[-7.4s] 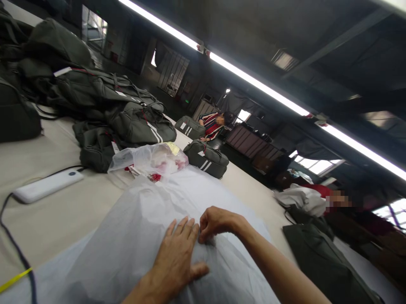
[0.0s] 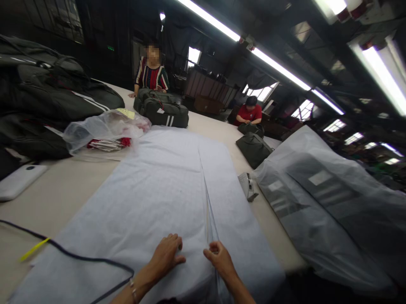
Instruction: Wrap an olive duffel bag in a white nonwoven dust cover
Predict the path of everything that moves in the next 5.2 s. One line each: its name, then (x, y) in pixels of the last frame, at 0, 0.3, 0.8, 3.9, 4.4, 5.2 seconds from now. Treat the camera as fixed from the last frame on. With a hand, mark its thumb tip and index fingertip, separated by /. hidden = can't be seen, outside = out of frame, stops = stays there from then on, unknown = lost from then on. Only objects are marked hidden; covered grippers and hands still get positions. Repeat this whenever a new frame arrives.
white nonwoven dust cover: (162, 211) (162, 214) (159, 214) (173, 171) (173, 168) (178, 165)
left hand: (182, 256)/(180, 250) (185, 263)/(187, 248) (184, 244)/(185, 244) (186, 166)/(188, 162) (188, 163)/(187, 162) (186, 157)/(185, 157)
right hand: (205, 251)/(208, 248) (206, 249)/(208, 259) (206, 235)/(212, 249) unknown

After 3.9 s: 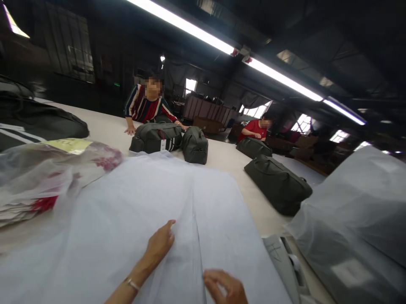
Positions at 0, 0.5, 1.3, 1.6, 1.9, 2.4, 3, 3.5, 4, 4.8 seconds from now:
white nonwoven dust cover: (155, 228) (157, 217) (160, 212) (161, 206) (159, 212) (159, 213) (167, 214) (172, 211) stops
left hand: (168, 235)/(174, 221) (170, 231)/(172, 222) (164, 221)/(167, 214) (163, 219)/(165, 213) (163, 220)/(165, 213) (171, 230)/(171, 217) (177, 233)/(180, 221) (174, 216)/(184, 203) (179, 217)/(184, 195) (188, 207)/(189, 193)

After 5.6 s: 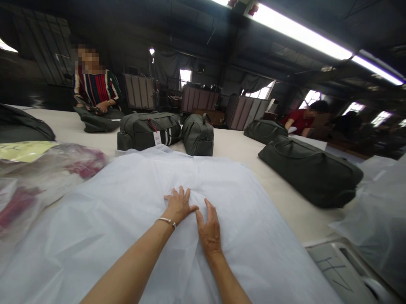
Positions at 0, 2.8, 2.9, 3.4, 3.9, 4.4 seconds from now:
white nonwoven dust cover: (178, 224) (184, 222) (189, 223) (192, 220) (167, 229) (159, 218)
strip of clear tape: hidden hidden outside outside (269, 240) (190, 183)
left hand: (197, 206)/(189, 189) (194, 197)/(190, 188) (195, 195)/(191, 187) (195, 195)/(191, 187) (197, 208)/(190, 189) (200, 211)/(192, 190)
right hand: (198, 210)/(205, 199) outside outside outside unknown

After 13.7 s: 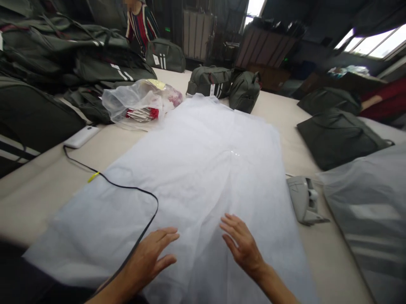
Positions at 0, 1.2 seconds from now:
white nonwoven dust cover: (187, 194) (169, 199)
left hand: (173, 258)/(180, 237) (162, 279)/(173, 275)
right hand: (227, 233)/(220, 222) (177, 296)/(194, 269)

